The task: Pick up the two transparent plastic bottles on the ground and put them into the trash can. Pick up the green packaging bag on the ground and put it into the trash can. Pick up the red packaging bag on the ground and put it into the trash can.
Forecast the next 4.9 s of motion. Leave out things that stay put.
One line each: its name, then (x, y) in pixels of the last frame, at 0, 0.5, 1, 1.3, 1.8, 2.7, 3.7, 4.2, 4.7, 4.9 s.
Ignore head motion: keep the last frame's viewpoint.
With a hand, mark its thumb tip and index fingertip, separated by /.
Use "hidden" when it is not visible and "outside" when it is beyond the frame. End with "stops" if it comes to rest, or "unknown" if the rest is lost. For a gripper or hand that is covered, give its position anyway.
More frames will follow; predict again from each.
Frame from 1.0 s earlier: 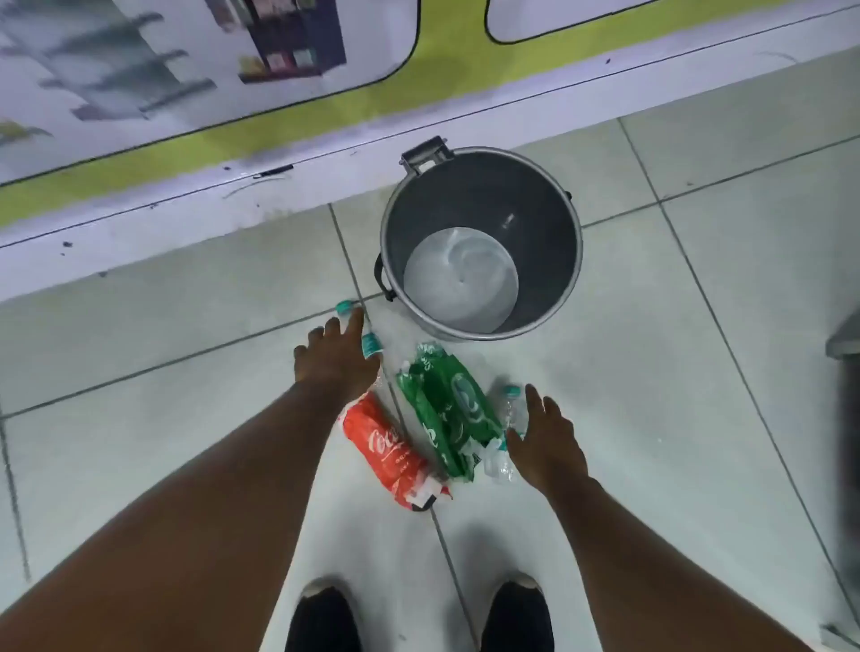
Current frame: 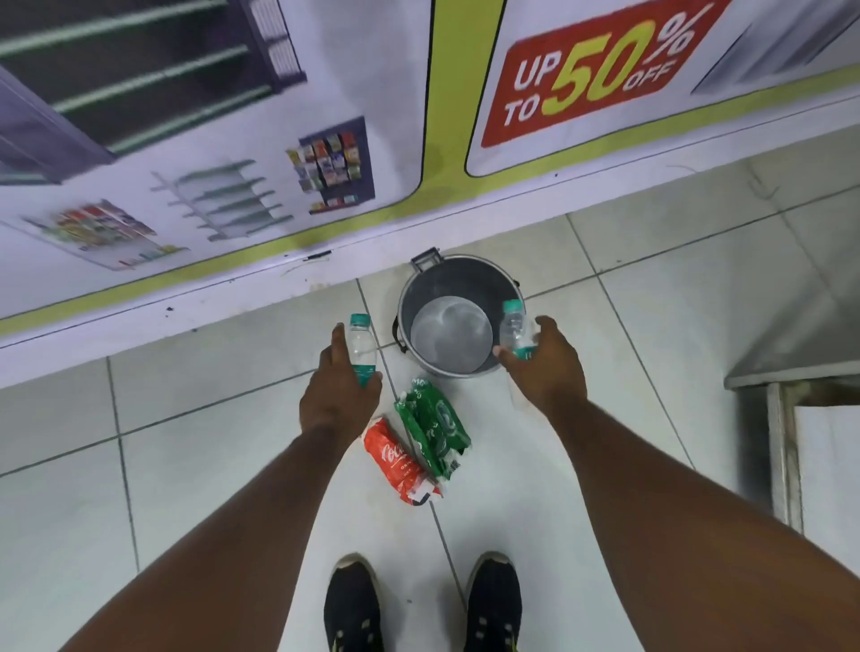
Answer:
clear plastic bottle with teal cap: (361, 348) (377, 343) (450, 308) (438, 321) stops
clear plastic bottle with teal cap: (517, 336) (459, 357) stops
green Sprite packaging bag: (433, 426) (433, 426) (433, 426) (433, 426) (433, 426) (432, 418) (449, 295) stops
left hand: (378, 373)/(337, 325) (388, 357)/(351, 309) (459, 282)/(429, 232) (419, 336)/(384, 280) (377, 453)/(350, 403) (375, 419)/(348, 381) (360, 388)/(322, 338) (354, 432)/(325, 391) (353, 444)/(329, 409) (364, 440)/(337, 402)
right hand: (495, 350)/(532, 329) (516, 312)/(547, 269) (540, 301)/(565, 253) (512, 321)/(533, 272) (438, 454)/(453, 426) (442, 440)/(443, 423) (472, 404)/(487, 351) (382, 455)/(394, 417) (385, 476)/(396, 435) (398, 474)/(402, 451)

